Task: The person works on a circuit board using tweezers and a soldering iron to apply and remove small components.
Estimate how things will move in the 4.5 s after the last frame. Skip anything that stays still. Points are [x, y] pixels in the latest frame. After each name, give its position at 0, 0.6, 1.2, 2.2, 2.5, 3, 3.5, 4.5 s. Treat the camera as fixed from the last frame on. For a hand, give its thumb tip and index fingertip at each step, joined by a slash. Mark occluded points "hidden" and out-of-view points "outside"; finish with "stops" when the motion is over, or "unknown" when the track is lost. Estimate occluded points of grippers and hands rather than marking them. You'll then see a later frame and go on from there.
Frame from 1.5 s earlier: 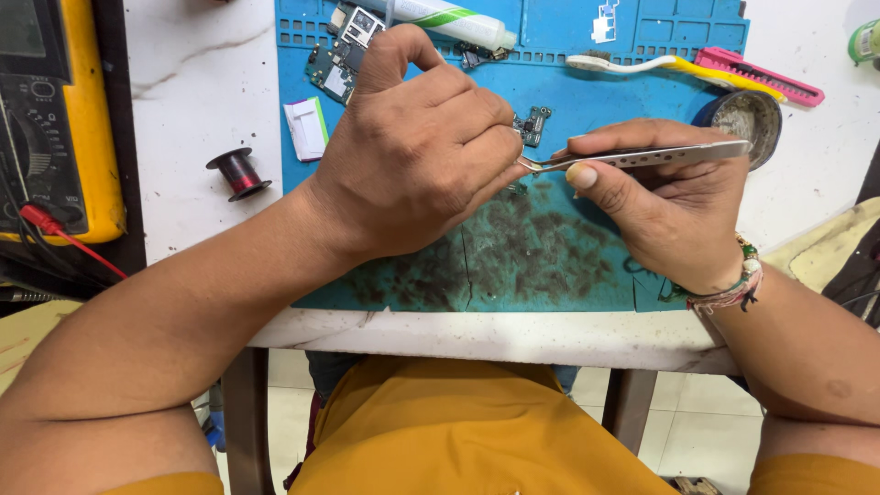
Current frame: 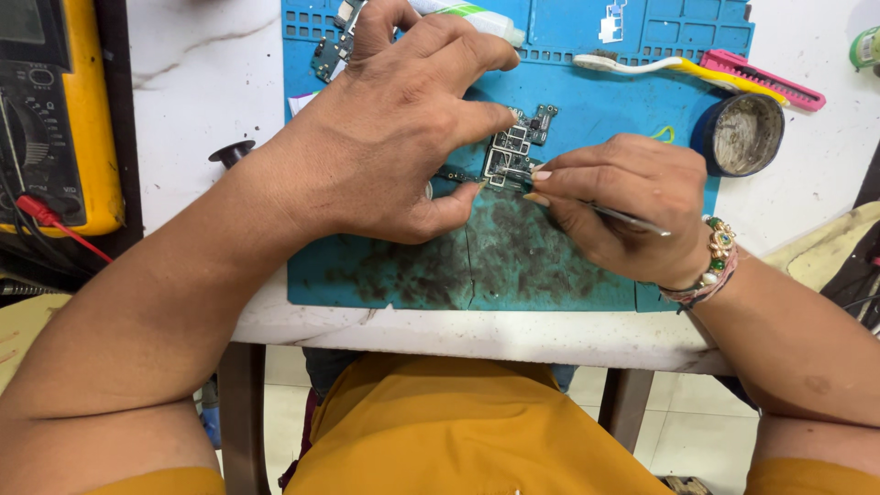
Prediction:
curved metal tweezers: [594, 206] [584, 215] [581, 228] [575, 236] [573, 241] [562, 242] [562, 249] [586, 204]
right hand: [540, 192]/[543, 182] [541, 193]/[536, 184] [549, 201]/[528, 191] [550, 201]/[527, 190] [546, 209]/[526, 192] [548, 210]/[523, 188] [547, 220]/[518, 191] [541, 195]/[542, 183]

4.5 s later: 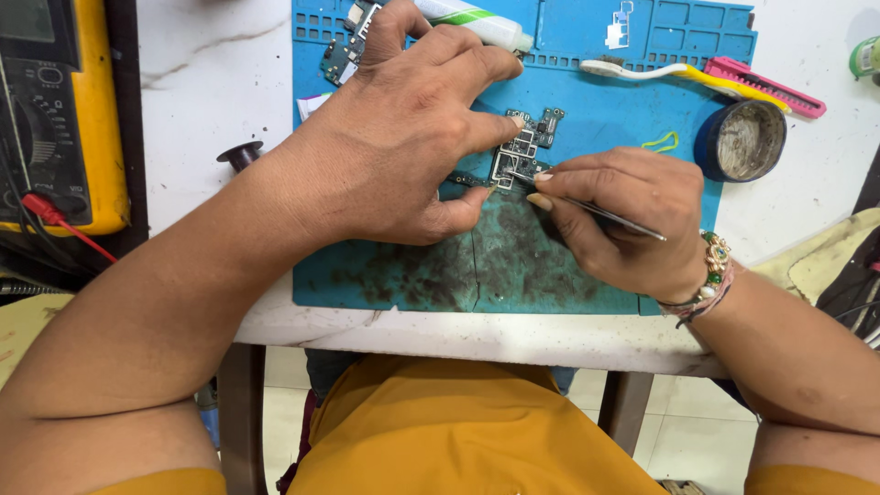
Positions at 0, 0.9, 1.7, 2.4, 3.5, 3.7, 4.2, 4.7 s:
curved metal tweezers: [588, 206] [599, 191] [602, 188] [603, 190] [594, 182] [603, 179] [620, 173] [624, 180]
white round plastic holder: hidden hidden hidden [412, 205] [264, 121] stops
left hand: [483, 194]/[502, 128] [484, 195]/[504, 126] [484, 194]/[507, 126] [409, 224]/[408, 190] [488, 182]/[544, 86] [495, 186]/[538, 90] [510, 175]/[531, 112] [499, 196]/[518, 137]
right hand: [544, 197]/[546, 185] [545, 189]/[553, 184] [547, 184]/[556, 178] [546, 187]/[553, 182] [543, 183]/[549, 175] [549, 179]/[555, 173] [558, 176]/[567, 172] [565, 181]/[575, 175]

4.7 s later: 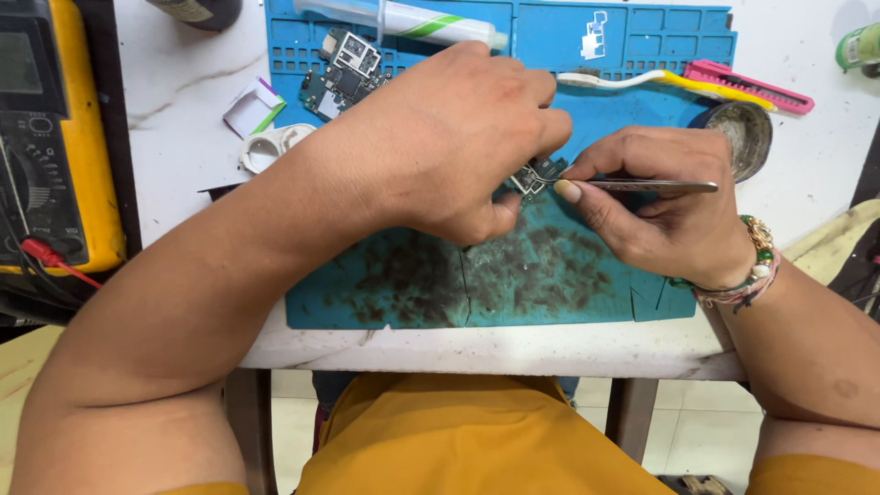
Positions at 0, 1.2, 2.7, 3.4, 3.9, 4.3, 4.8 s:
left hand: [507, 205]/[522, 148] [494, 205]/[500, 137] [494, 196]/[499, 145] stops

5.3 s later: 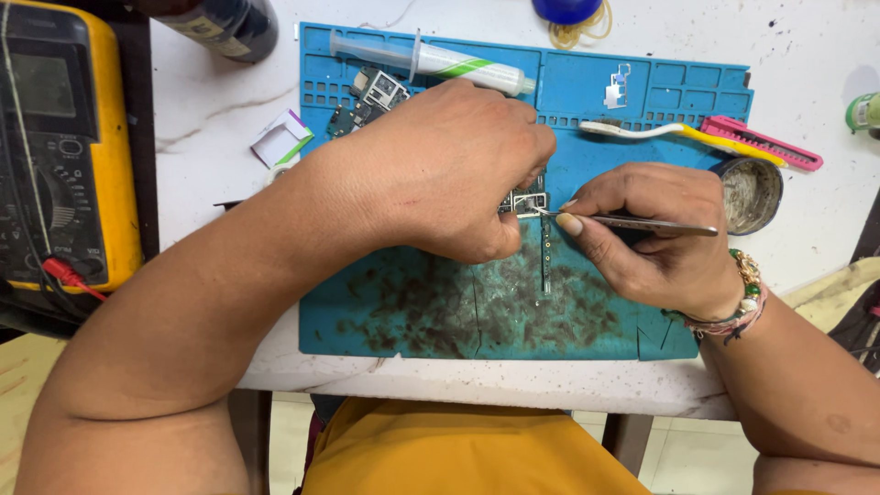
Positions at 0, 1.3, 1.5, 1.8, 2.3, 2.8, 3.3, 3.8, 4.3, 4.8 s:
curved metal tweezers: [624, 221] [629, 224] [630, 223] [632, 223] [658, 207] [657, 198] [637, 206] [633, 203] [616, 222] [611, 223]
left hand: [496, 225]/[502, 175] [501, 225]/[509, 172] [503, 227]/[509, 174] [500, 226]/[508, 174] [517, 216]/[540, 162] [480, 212]/[497, 146] [486, 224]/[469, 162] [491, 227]/[469, 166] [501, 232]/[489, 150] [503, 226]/[507, 142]
right hand: [569, 217]/[582, 212] [570, 220]/[582, 212] [572, 219]/[582, 213] [573, 216]/[583, 212] [597, 197]/[607, 196] [600, 186]/[611, 177] [574, 198]/[590, 188] [572, 197]/[586, 185] [568, 207]/[577, 201] [562, 209]/[572, 202]

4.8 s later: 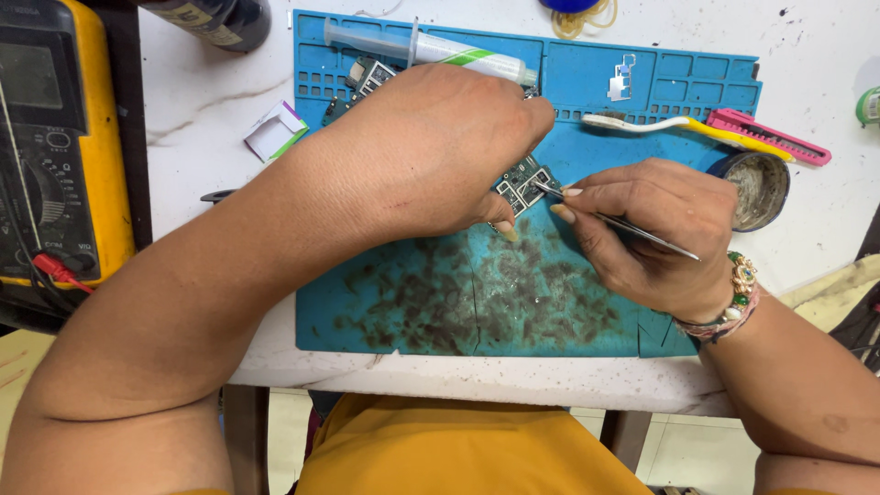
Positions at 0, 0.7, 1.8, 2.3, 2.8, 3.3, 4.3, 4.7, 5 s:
curved metal tweezers: [616, 223] [613, 230] [607, 238] [608, 244] [607, 242] [609, 244] [607, 239] [606, 242] [604, 249]
right hand: [564, 208]/[575, 201] [572, 209]/[577, 203] [568, 217]/[572, 213] [571, 219]/[571, 212] [572, 221]/[574, 215] [569, 222]/[569, 216] [571, 214]/[570, 210] [570, 215]/[570, 213] [570, 224]/[570, 218]

